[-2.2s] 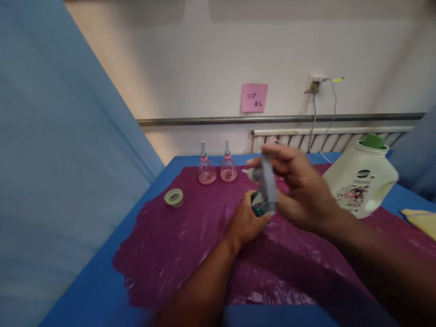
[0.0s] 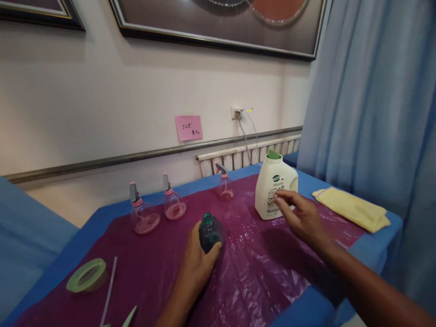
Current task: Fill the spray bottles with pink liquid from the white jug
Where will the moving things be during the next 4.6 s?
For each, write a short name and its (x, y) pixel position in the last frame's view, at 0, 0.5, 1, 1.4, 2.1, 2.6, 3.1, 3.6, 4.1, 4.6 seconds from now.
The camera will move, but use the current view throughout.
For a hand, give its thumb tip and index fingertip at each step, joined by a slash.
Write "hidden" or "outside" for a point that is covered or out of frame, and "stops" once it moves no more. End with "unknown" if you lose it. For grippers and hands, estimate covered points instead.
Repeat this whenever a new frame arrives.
teal spray bottle body: (211, 233) (214, 235) (213, 233) (217, 232) (217, 231) stops
white jug with green spout: (275, 188) (281, 185) (285, 184) (285, 180) (275, 197) (274, 194) (273, 189) (272, 187) stops

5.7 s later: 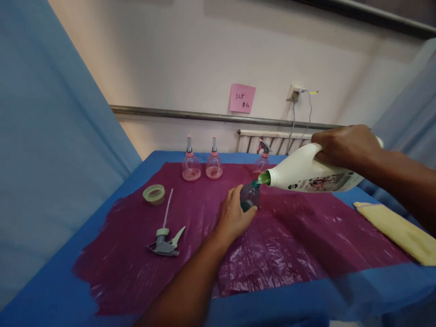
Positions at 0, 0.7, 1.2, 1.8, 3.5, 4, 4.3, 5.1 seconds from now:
grey and green spray head: (164, 245) (164, 245) (164, 245) (164, 245) (164, 245) (162, 254) (153, 236) (264, 157)
white jug with green spout: (315, 170) (314, 170) (314, 171) (311, 173) (323, 179) stops

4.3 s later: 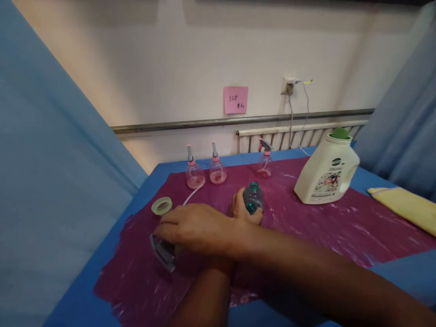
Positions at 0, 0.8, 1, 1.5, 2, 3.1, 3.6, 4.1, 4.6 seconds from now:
grey and green spray head: (164, 251) (264, 156) (260, 173) (259, 177) (258, 179) (251, 177) stops
left hand: (258, 211)/(246, 188) (256, 209)/(247, 189) (257, 209)/(247, 189) (258, 210)/(247, 187) (259, 210)/(247, 186) (260, 207)/(250, 182) stops
right hand: (170, 239)/(169, 236) (253, 167)/(256, 161) (253, 180)/(252, 176) (257, 185)/(250, 180) (254, 188)/(249, 182) (251, 185)/(256, 175) (253, 184)/(256, 179) (247, 185)/(255, 179) (253, 186)/(251, 178)

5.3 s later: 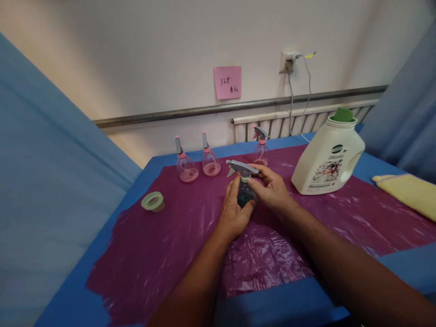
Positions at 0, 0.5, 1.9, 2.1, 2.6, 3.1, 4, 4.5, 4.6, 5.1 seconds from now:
teal spray bottle body: (247, 194) (247, 194) (245, 195) (244, 177) (230, 164) (232, 158) stops
grey and green spray head: (243, 170) (243, 169) (244, 167) (242, 146) (230, 141) (231, 134) stops
clear pink spray bottle body: (260, 155) (260, 155) (260, 155) (260, 155) (260, 155) (259, 158) (258, 163) (248, 193) (248, 195) (248, 198)
grey and pink spray head: (261, 134) (261, 134) (261, 134) (261, 134) (261, 134) (261, 134) (263, 133) (246, 169) (247, 172) (249, 178)
left hand: (252, 201)/(240, 173) (253, 200)/(239, 173) (248, 204)/(233, 177) (236, 197)/(227, 177) (237, 198)/(239, 188) (235, 197)/(237, 187) (236, 191)/(235, 183) (258, 202)/(245, 183) (258, 204)/(246, 184) (259, 203)/(251, 184)
right hand: (246, 180)/(246, 167) (245, 181)/(241, 171) (242, 179)/(245, 173) (239, 159)/(246, 155) (226, 148)/(235, 146) (233, 147)/(238, 142) (262, 137)/(261, 142) (246, 178)/(245, 171) (245, 183)/(247, 170) (245, 188)/(255, 162)

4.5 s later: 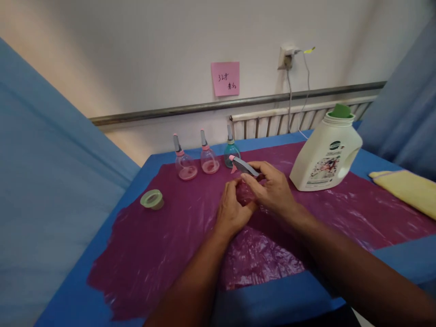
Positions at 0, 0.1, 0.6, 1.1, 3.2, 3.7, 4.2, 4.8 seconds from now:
grey and pink spray head: (243, 167) (245, 170) (246, 175) (255, 180) (169, 250) stops
right hand: (244, 176)/(243, 169) (243, 181)/(245, 168) (243, 186)/(252, 160) (246, 188)/(247, 171) (282, 191)/(273, 182) (337, 158)/(335, 151) (338, 150)/(333, 150) (340, 138)/(333, 139)

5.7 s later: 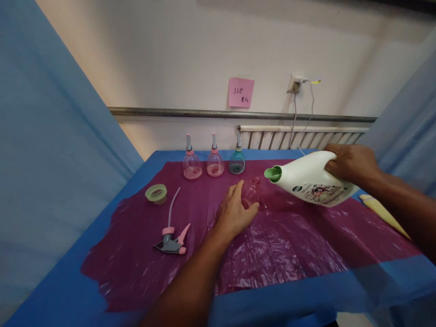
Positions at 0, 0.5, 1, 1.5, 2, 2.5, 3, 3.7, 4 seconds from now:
white jug with green spout: (315, 179) (314, 176) (315, 172) (316, 168) (315, 167) (315, 166) stops
right hand: (328, 161)/(325, 157) (325, 157)/(324, 155) (323, 152)/(323, 151) (322, 148)/(325, 148) (320, 147)/(323, 147) (320, 145)/(323, 144) (318, 143)/(321, 142) stops

